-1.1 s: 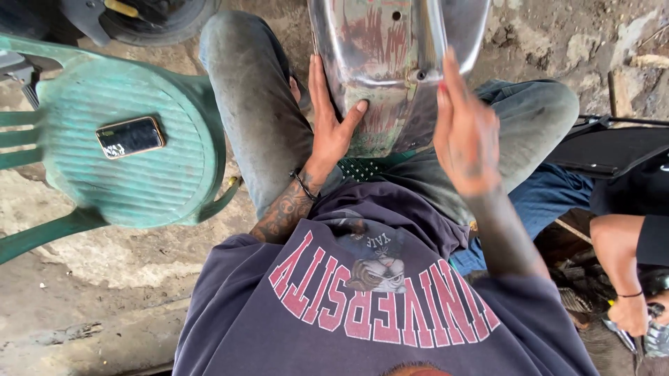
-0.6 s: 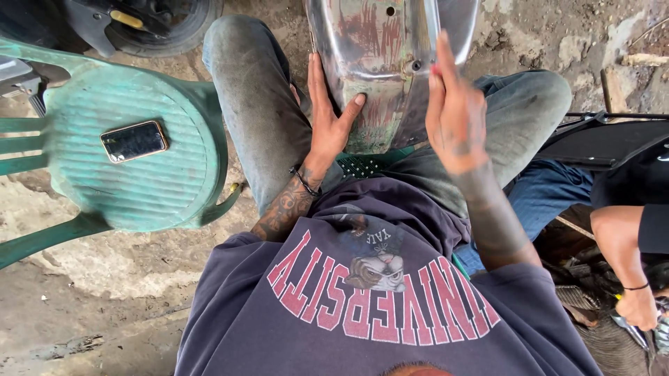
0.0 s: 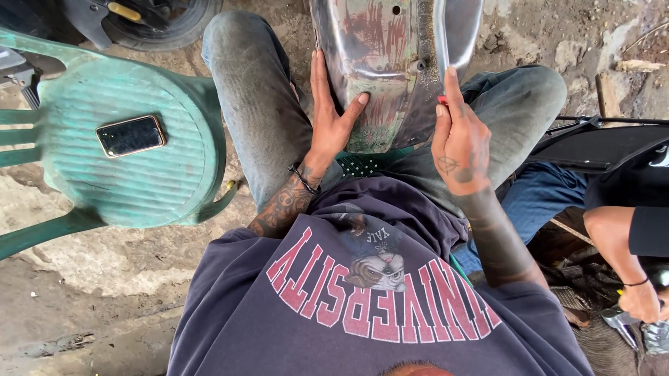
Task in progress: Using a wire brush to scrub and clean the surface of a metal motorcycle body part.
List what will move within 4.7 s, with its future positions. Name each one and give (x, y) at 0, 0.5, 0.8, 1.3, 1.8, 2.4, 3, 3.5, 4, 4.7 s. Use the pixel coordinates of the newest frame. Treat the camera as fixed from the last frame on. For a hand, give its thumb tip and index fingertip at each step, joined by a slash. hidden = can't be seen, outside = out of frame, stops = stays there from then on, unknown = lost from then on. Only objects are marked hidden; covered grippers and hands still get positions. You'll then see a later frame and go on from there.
wire brush with red handle: (442, 52) (443, 46) (443, 16) (443, 19) (442, 36) (442, 53) (443, 36) (446, 15) (543, 31) (535, 38)
metal motorcycle body part: (396, 42) (396, 40) (397, 42) (396, 42) (398, 43) (397, 42) (399, 42) (398, 37) (410, 30) (416, 26)
left hand: (364, 96)/(319, 53) (363, 96)/(318, 54) (363, 96)/(319, 54) (363, 95)/(318, 53) (362, 96)/(319, 54) (362, 96)/(319, 56) (361, 96)/(320, 56) (361, 94)/(319, 54) (369, 92)/(359, 48) (468, 50)/(481, 25)
right hand: (441, 103)/(452, 68) (443, 95)/(454, 60) (444, 60)/(454, 22) (444, 65)/(453, 29) (444, 84)/(456, 48) (443, 95)/(454, 64) (442, 79)/(455, 47) (450, 51)/(456, 29) (535, 52)/(549, 27) (525, 63)/(535, 42)

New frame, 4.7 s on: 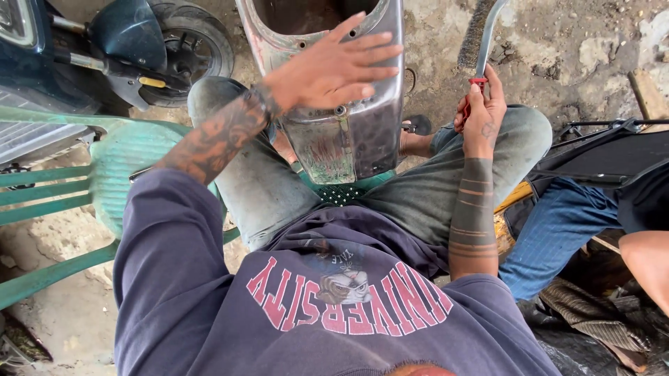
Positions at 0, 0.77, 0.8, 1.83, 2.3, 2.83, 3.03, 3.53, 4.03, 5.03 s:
wire brush with red handle: (482, 61) (486, 61) (487, 60) (489, 61) (492, 71) (494, 68) (485, 67) (439, 121) (389, 12) (414, 24)
right hand: (476, 85)/(485, 63) (477, 86)/(489, 64) (477, 87)/(489, 64) (479, 89)/(490, 69) (483, 95)/(494, 75) (485, 93)/(496, 71) (475, 99)/(490, 72) (451, 163)/(455, 131) (398, 39)/outside (422, 55)/(422, 11)

